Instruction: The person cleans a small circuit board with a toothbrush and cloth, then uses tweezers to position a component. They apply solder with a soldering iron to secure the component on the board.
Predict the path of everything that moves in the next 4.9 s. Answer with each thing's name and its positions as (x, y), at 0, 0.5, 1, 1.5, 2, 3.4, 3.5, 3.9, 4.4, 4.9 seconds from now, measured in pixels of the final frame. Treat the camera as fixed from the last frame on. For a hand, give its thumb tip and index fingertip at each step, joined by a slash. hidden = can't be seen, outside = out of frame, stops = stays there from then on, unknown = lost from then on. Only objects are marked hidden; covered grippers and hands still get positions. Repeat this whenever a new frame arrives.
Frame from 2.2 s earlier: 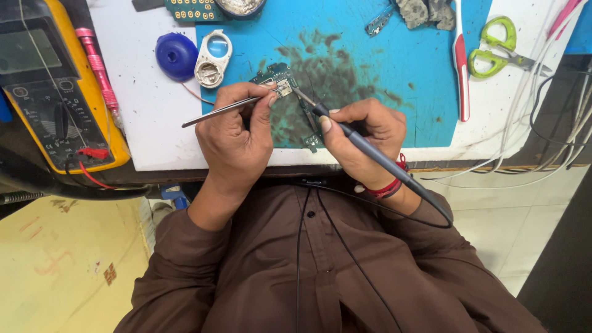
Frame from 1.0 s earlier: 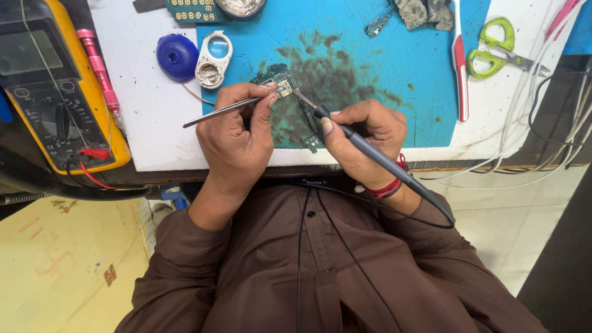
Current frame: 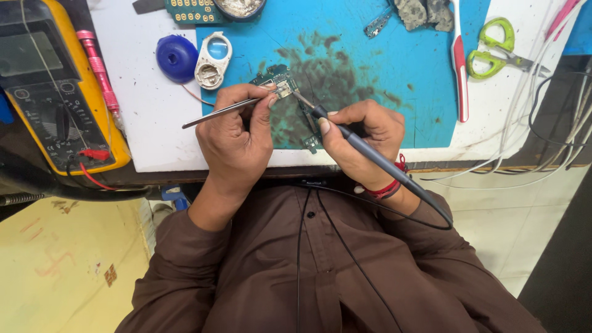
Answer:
grey soldering iron: (364, 148) (365, 148) (365, 147) (365, 147) (362, 146) (389, 140) (383, 156) (392, 182) (320, 132) hidden
metal tweezers: (229, 109) (230, 109) (230, 109) (229, 109) (228, 108) (231, 96) (229, 96) (256, 118) (166, 94) (63, 266)
left hand: (270, 95)/(262, 91) (270, 94)/(262, 92) (271, 96)/(261, 92) (270, 95)/(262, 91) (270, 95)/(262, 91) (268, 91)/(263, 85) (267, 87)/(260, 83) (270, 96)/(265, 94) (219, 85)/(213, 69) (92, 261)/(80, 229)
right hand: (324, 120)/(335, 120) (325, 118)/(334, 118) (324, 119)/(334, 117) (325, 117)/(334, 115) (323, 118)/(330, 115) (346, 103)/(352, 94) (344, 122)/(346, 110) (346, 138)/(348, 128) (242, 72)/outside unknown

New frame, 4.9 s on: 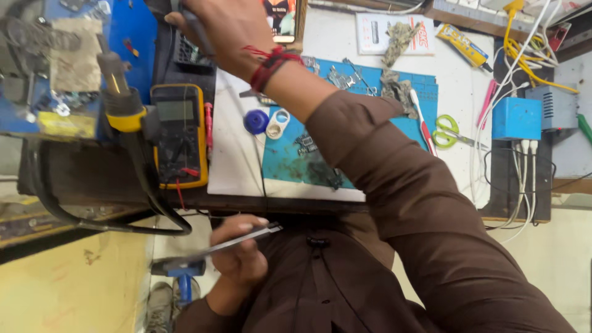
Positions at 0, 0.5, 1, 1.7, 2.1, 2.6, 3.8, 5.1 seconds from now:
grey soldering iron: (194, 26) (169, 40) (189, 38) (189, 38) (189, 38) (189, 38) hidden hidden
metal tweezers: (231, 243) (257, 242) (278, 196) (393, 156) (380, 163) (373, 162) stops
left hand: (249, 240)/(242, 224) (284, 232)/(279, 221) (303, 200)/(298, 193) (334, 168)/(323, 148) (326, 165)/(325, 146) (326, 166)/(322, 155) stops
right hand: (173, 19)/(187, 8) (187, 31)/(187, 30) (262, 129)/(258, 111) (372, 150)/(374, 146) (359, 154)/(361, 146) (355, 156)/(357, 154) stops

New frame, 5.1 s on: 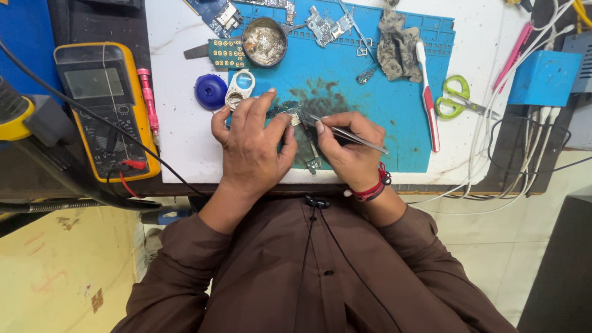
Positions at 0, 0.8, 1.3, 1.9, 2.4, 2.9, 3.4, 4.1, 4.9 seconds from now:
right hand: (321, 122)/(327, 120) (320, 120)/(326, 117) (320, 121)/(326, 116) (322, 119)/(327, 116) (323, 120)/(327, 116) (321, 119)/(327, 116) (321, 119)/(327, 114) (323, 115)/(329, 108) (323, 111)/(328, 105)

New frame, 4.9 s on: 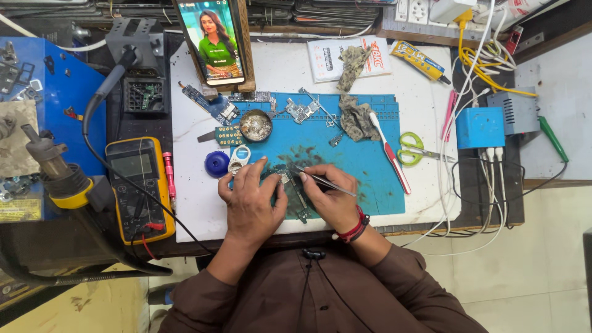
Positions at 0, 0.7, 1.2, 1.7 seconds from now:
metal tweezers: (327, 182) (327, 180) (326, 174) (323, 155)
right hand: (305, 174)/(309, 169) (306, 171)/(309, 167) (320, 158)/(328, 171) unknown

